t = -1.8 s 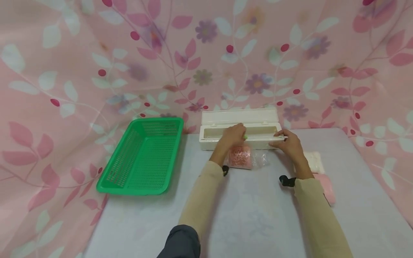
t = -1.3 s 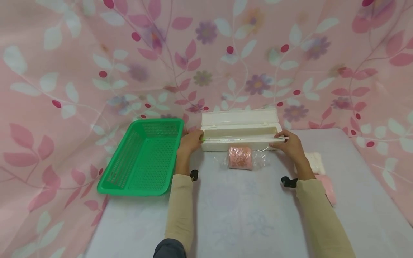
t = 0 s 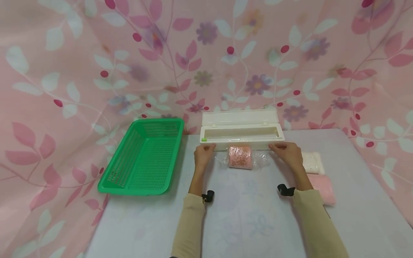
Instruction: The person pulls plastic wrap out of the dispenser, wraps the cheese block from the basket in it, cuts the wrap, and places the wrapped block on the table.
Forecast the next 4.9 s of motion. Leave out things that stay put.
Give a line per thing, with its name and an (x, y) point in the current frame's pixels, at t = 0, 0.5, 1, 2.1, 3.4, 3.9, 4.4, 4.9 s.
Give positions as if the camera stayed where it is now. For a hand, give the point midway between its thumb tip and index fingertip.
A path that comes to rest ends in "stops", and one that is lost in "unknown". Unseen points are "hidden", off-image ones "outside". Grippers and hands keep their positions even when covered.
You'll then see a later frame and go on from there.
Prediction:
pink cheese block in plastic wrap: (240, 158) (240, 158) (240, 158) (241, 162) (242, 165) (242, 185) stops
left hand: (212, 146) (213, 147) (219, 159) (211, 163) (229, 159) (238, 168) (239, 175) (233, 189)
right hand: (272, 146) (272, 146) (266, 158) (275, 162) (255, 173) (251, 201) (246, 210) (247, 206)

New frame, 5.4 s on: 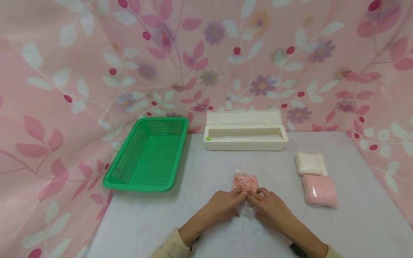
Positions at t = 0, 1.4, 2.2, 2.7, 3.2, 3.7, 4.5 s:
left hand: (240, 208) (237, 192) (239, 197) (243, 205) (248, 197) (246, 197) (239, 191)
right hand: (250, 207) (249, 194) (249, 196) (251, 200) (264, 189) (268, 184) (267, 185)

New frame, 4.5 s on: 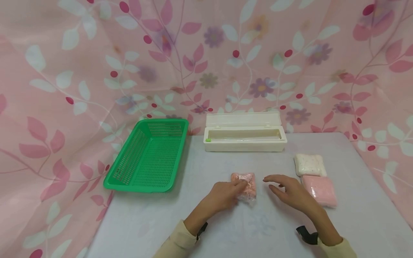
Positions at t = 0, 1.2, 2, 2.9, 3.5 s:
right hand: (266, 186) (244, 200) (248, 190) (245, 188) unknown

